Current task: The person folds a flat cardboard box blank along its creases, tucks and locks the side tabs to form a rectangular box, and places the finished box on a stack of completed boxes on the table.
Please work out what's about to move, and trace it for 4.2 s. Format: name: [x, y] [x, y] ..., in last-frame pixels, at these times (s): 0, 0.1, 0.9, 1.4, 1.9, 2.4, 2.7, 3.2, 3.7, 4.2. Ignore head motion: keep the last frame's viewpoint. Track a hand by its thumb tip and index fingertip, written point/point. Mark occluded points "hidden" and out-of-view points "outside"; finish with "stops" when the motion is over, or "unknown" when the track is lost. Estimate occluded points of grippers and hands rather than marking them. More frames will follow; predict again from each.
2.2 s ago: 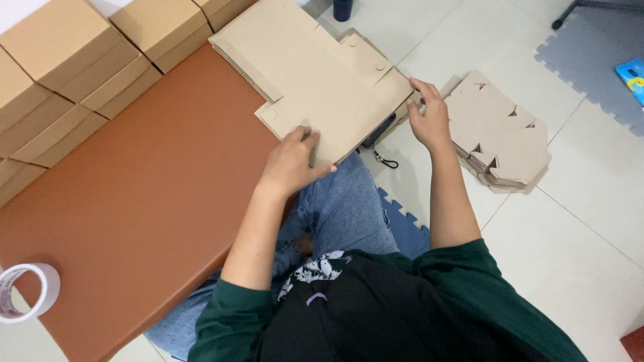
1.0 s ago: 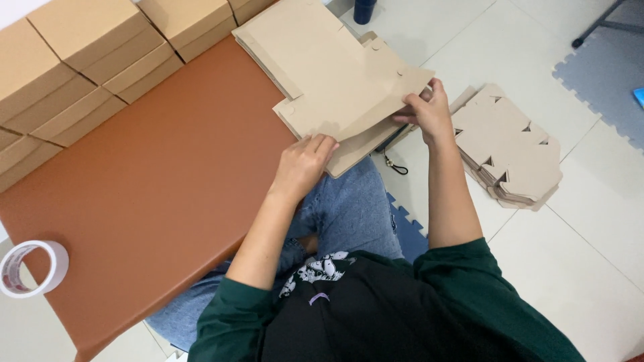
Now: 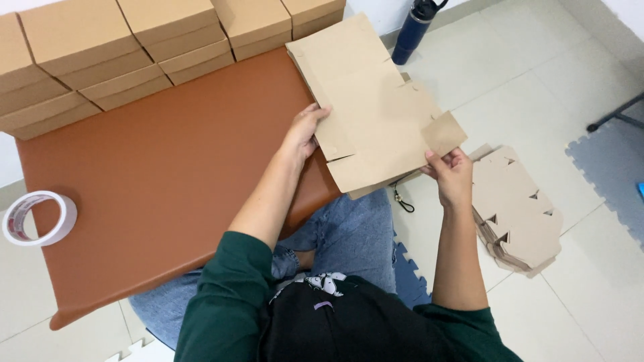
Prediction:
flat cardboard box blank: [370, 109] [366, 110] [255, 173] [192, 185] [196, 182] [194, 169] [195, 168] [195, 166] [206, 181] [206, 179]
left hand: [331, 108]/[327, 101] [333, 113]/[329, 96] [219, 196]/[203, 180] [176, 236]/[150, 203] [186, 269]/[187, 255] [175, 235]/[135, 215] [165, 236]/[167, 224] [157, 238]/[159, 217] [197, 271]/[175, 232] [154, 245]/[154, 251]
right hand: [427, 152]/[434, 142] [422, 157]/[430, 147] [325, 212]/[327, 191] [283, 211]/[284, 186] [283, 220]/[274, 216] [271, 185]/[269, 162] [225, 239]/[222, 199] [203, 254]/[197, 209] [272, 244]/[255, 191] [280, 181]/[279, 167]

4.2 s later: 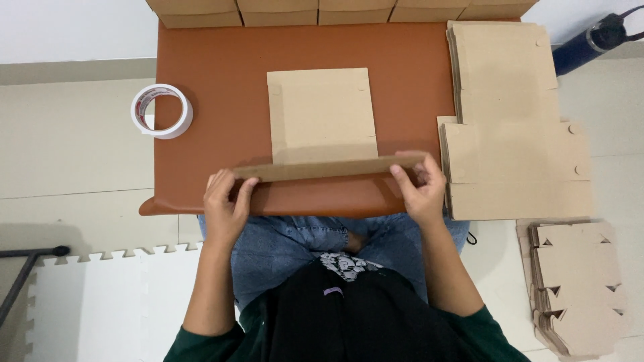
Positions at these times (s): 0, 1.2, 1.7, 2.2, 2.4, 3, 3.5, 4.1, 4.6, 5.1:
flat cardboard box blank: [324, 136] [323, 125] [319, 126] [332, 139] [333, 141] [332, 140] [310, 140] [324, 135] [289, 142] [288, 142]
left hand: [253, 179]/[250, 184] [252, 151]/[255, 132] [297, 176]/[294, 163] [347, 156]/[302, 119] [346, 154]/[304, 111] [321, 142]/[299, 105] [239, 161]/[230, 134] [265, 157]/[258, 140] [258, 156]/[244, 123] [258, 157]/[272, 143]
right hand: [392, 168]/[398, 154] [263, 166]/[261, 129] [353, 151]/[367, 117] [333, 203]/[347, 183] [345, 198]/[348, 181] [358, 195]/[358, 177] [368, 185]/[378, 163] [394, 151]/[434, 123] [300, 186]/[284, 152] [296, 142]/[297, 107]

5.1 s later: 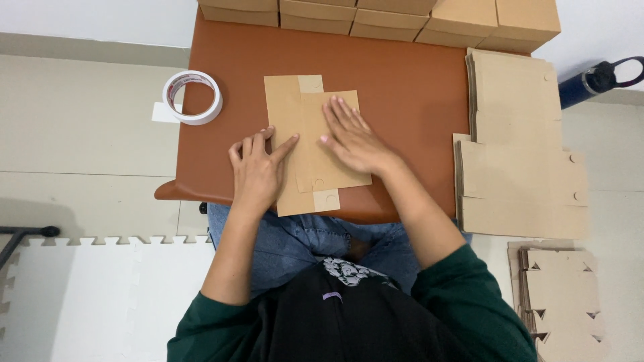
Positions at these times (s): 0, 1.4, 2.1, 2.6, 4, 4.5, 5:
flat cardboard box blank: [313, 142] [316, 142] [340, 136] [333, 132] [333, 139] [323, 143] [339, 131]
left hand: [283, 153]/[297, 141] [286, 154]/[282, 130] [274, 149]/[286, 132] [285, 145]/[289, 124] [279, 160]/[288, 133] [291, 195]/[302, 170] [351, 217]/[362, 193]
right hand: [321, 142]/[324, 109] [319, 188]/[316, 160] [412, 159]/[431, 137] [386, 167]/[401, 140] [403, 157]/[402, 138] [406, 121]/[398, 104] [365, 65]/[338, 58]

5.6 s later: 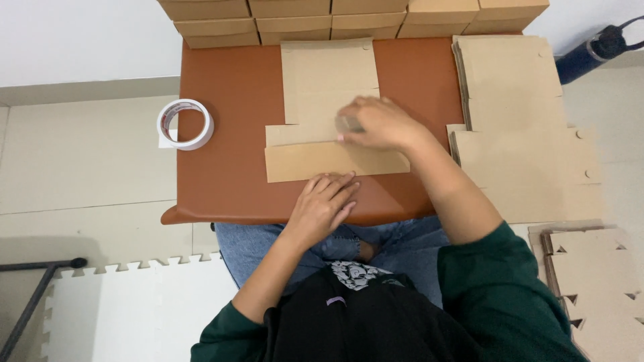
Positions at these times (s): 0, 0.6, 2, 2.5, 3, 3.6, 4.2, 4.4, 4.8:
flat cardboard box blank: [333, 119] [336, 130] [336, 133] [335, 132] [331, 131] [327, 131] [326, 130] [327, 137] [326, 155]
left hand: [356, 204]/[357, 186] [317, 209]/[331, 197] [349, 207]/[352, 199] [361, 188]/[349, 193] [363, 186]/[357, 147] [369, 190]/[355, 157] [362, 195]/[357, 166] [363, 209]/[359, 176] [358, 204]/[350, 162]
right hand: [344, 139]/[341, 118] [378, 203]/[367, 197] [371, 199]/[357, 173] [403, 187]/[419, 171] [374, 190]/[369, 168] [363, 148]/[359, 128] [360, 176]/[359, 146] [360, 191]/[358, 161] [365, 189]/[365, 166]

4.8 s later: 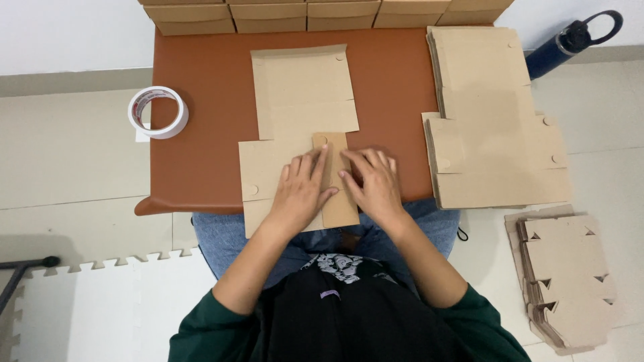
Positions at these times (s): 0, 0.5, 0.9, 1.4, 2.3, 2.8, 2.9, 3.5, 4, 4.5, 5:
flat cardboard box blank: [303, 141] [304, 135] [303, 134] [303, 136] [301, 132] [301, 132] [302, 132] [301, 133] [307, 129] [313, 126] [311, 130]
left hand: [335, 189]/[327, 147] [334, 165]/[327, 139] [332, 164]/[329, 140] [331, 164]/[328, 141] [329, 165]/[326, 139] [330, 166]/[326, 139] [330, 165]/[327, 139] [330, 165]/[326, 138] [340, 159]/[336, 137] [335, 150]/[332, 122] [256, 234]/[255, 222]
right hand: [343, 175]/[342, 153] [335, 157]/[345, 121] [333, 130]/[335, 106] [340, 117]/[364, 88] [312, 81]/[334, 50] [335, 69]/[349, 58] [331, 68]/[360, 43] [330, 61]/[332, 40] [363, 65]/[358, 58] [326, 223]/[324, 187] [384, 195]/[374, 153]

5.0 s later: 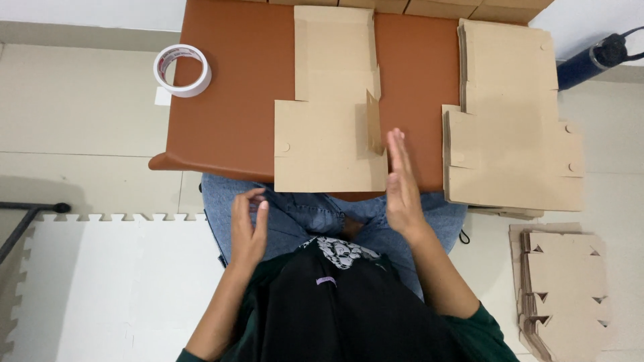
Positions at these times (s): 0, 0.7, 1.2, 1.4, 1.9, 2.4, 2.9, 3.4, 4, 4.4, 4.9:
flat cardboard box blank: [332, 104] [331, 103] [331, 102] [331, 103] [335, 99] [341, 96] stops
left hand: [264, 202]/[264, 191] [341, 206]/[319, 166] [337, 161]/[330, 125] [329, 175]/[322, 141] [320, 181]/[312, 158] [340, 176]/[326, 136] [334, 144]/[324, 109] [332, 146]/[295, 109] [337, 124]/[318, 92] [330, 103]/[314, 79] [337, 97]/[321, 63]
right hand: [395, 176]/[390, 135] [352, 172]/[351, 141] [336, 184]/[338, 147] [337, 184]/[329, 157] [337, 185]/[328, 159] [336, 187]/[345, 143] [334, 183]/[336, 147] stops

